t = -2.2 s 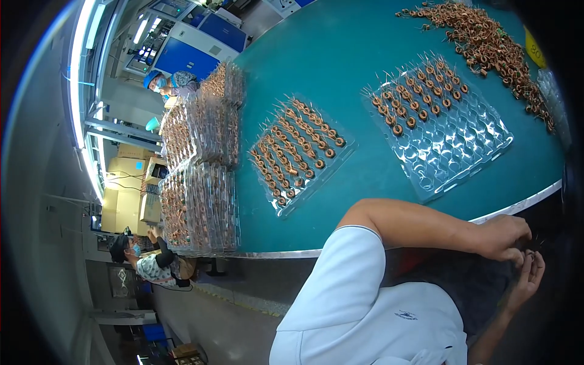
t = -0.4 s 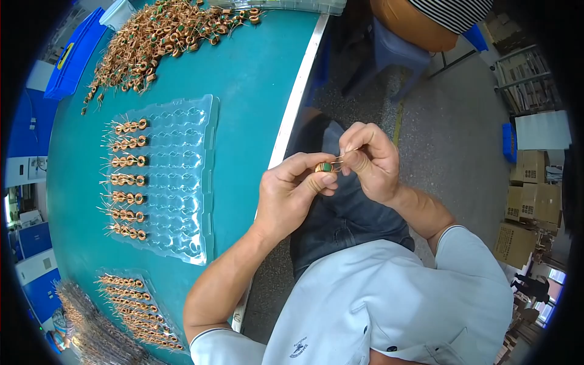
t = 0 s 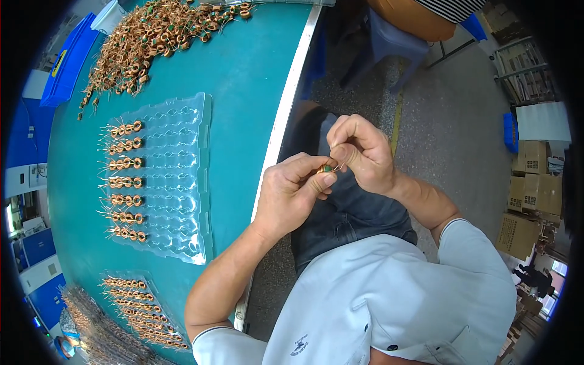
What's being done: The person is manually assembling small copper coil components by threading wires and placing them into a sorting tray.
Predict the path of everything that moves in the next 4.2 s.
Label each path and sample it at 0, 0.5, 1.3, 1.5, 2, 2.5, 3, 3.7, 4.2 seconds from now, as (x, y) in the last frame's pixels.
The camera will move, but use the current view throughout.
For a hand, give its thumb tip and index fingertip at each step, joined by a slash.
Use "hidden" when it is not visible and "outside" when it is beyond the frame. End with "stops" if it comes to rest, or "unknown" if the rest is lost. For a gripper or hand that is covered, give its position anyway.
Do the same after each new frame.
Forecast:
copper coil with green core: (326, 170) (320, 137) (325, 146) (321, 153) (325, 152) (306, 187) (307, 222) (150, 222) (142, 236)
left hand: (333, 173)/(335, 168) (328, 147)/(326, 129) (303, 142)/(307, 141) (301, 144)/(306, 144) (314, 142)/(314, 140) (290, 177)/(291, 172) (289, 223)/(282, 208) (217, 249)/(200, 248) (194, 265)/(185, 258)
right hand: (334, 149)/(338, 148) (355, 133)/(341, 116) (328, 155)/(326, 137) (324, 160)/(323, 148) (331, 154)/(331, 144) (314, 179)/(310, 177) (316, 219)/(311, 217) (152, 231)/(148, 227) (145, 76)/(141, 66)

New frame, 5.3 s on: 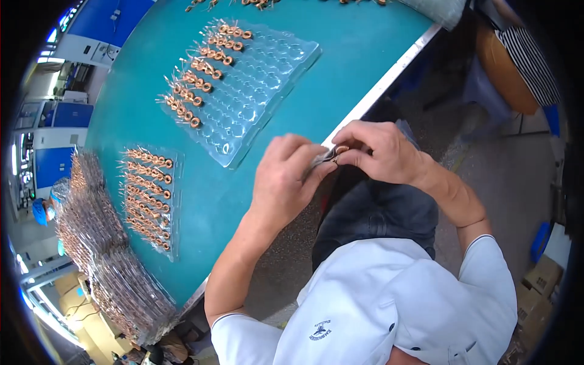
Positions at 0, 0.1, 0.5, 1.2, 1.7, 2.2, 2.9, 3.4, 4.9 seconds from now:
copper coil with green core: (340, 151) (343, 165) (358, 170) (370, 184) (378, 185) (375, 191) (375, 192) (360, 206) (341, 183)
left hand: (327, 165)/(324, 152) (333, 174)/(330, 168) (348, 169)/(354, 162) (360, 190)/(359, 180) (375, 203)/(374, 183) (373, 191)/(374, 186) (383, 197)/(381, 180) (371, 210)/(367, 199) (329, 178)/(329, 176)
right hand: (341, 157)/(340, 141) (347, 167)/(348, 156) (363, 173)/(369, 164) (379, 187)/(381, 179) (384, 192)/(380, 180) (381, 201)/(388, 189) (380, 197)/(387, 184) (369, 192)/(365, 189) (344, 188)/(343, 177)

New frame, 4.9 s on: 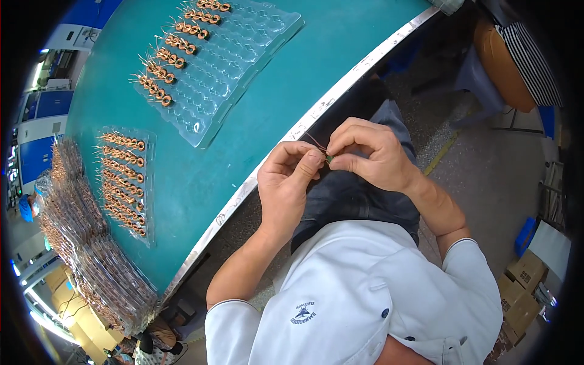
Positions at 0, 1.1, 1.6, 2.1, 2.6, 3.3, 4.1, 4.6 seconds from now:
copper coil with green core: (329, 160) (178, 84) stops
copper coil with green core: hidden hidden hidden outside outside (295, 111) (295, 99) (305, 97)
left hand: (317, 153)/(317, 151) (282, 110)/(272, 89) (289, 116)/(276, 91) (287, 113)/(279, 94) (299, 110)/(292, 91) (285, 100)/(289, 105) (266, 92)/(269, 97) (272, 101)/(271, 101)
right hand: (333, 164)/(333, 153) (173, 84)/(174, 78) outside outside outside (296, 115)/(281, 84) (300, 104)/(295, 95) (307, 97)/(307, 91)

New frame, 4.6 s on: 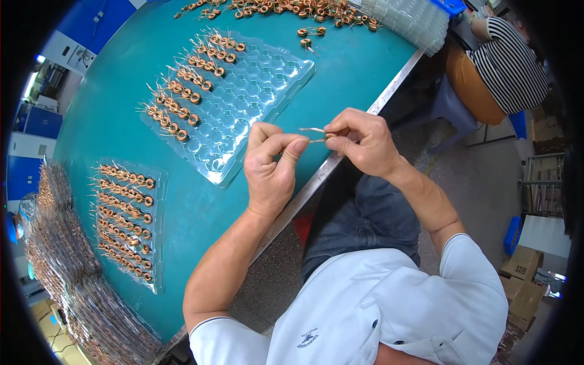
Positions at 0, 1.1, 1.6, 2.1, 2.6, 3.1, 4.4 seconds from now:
copper coil with green core: (330, 137) (342, 148) (344, 147) (326, 149) (326, 157) (317, 144) (197, 102)
left hand: (304, 140)/(300, 140) (322, 151)/(321, 146) (318, 147)/(310, 142) (332, 156)/(329, 143) (335, 162)/(322, 159) (325, 149)/(315, 149) (307, 137)/(309, 132)
right hand: (329, 138)/(330, 132) (337, 156)/(334, 142) (332, 160)/(337, 145) (330, 165)/(329, 144) (328, 139)/(323, 133) (339, 90)/(335, 81) (313, 37)/(300, 33)

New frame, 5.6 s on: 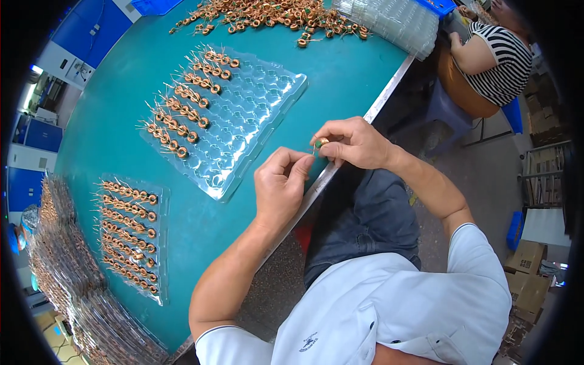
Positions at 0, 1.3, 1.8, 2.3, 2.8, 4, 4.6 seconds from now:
copper coil with green core: (321, 143) (317, 162) (340, 154) (335, 155) (332, 162) (318, 151) (306, 166)
left hand: (308, 156)/(306, 161) (297, 156)/(294, 153) (326, 152)/(324, 147) (316, 160)/(316, 144) (314, 167)/(318, 153) (315, 165)/(302, 146) (320, 169)/(315, 159)
right hand: (323, 144)/(317, 146) (318, 167)/(311, 157) (344, 157)/(340, 149) (331, 164)/(331, 151) (331, 166)/(329, 162) (315, 157)/(318, 145) (311, 145)/(305, 138)

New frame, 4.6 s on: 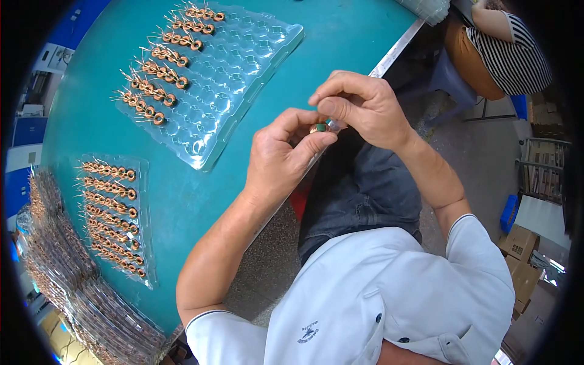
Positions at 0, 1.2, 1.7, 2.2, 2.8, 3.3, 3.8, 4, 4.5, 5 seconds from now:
copper coil with green core: (318, 129) (193, 65) (201, 65) stops
copper coil with green core: hidden hidden hidden (300, 19) (356, 66) (324, 109) (319, 121) (328, 116) (341, 114) (343, 124)
left hand: (331, 132)/(324, 121) (300, 105)/(290, 84) (318, 97)/(312, 76) (293, 113)/(290, 98) (327, 108)/(310, 87) (299, 115)/(311, 121) (304, 116)/(301, 115) (308, 122)/(305, 124) (325, 128)/(319, 110) (327, 128)/(322, 121)
right hand: (322, 104)/(315, 96) (195, 58)/(196, 56) outside (310, 20)/(289, 16) (354, 79)/(347, 54) (320, 119)/(321, 102) (316, 129)/(322, 118) (321, 122)/(328, 112) (347, 101)/(334, 115) (342, 111)/(333, 112)

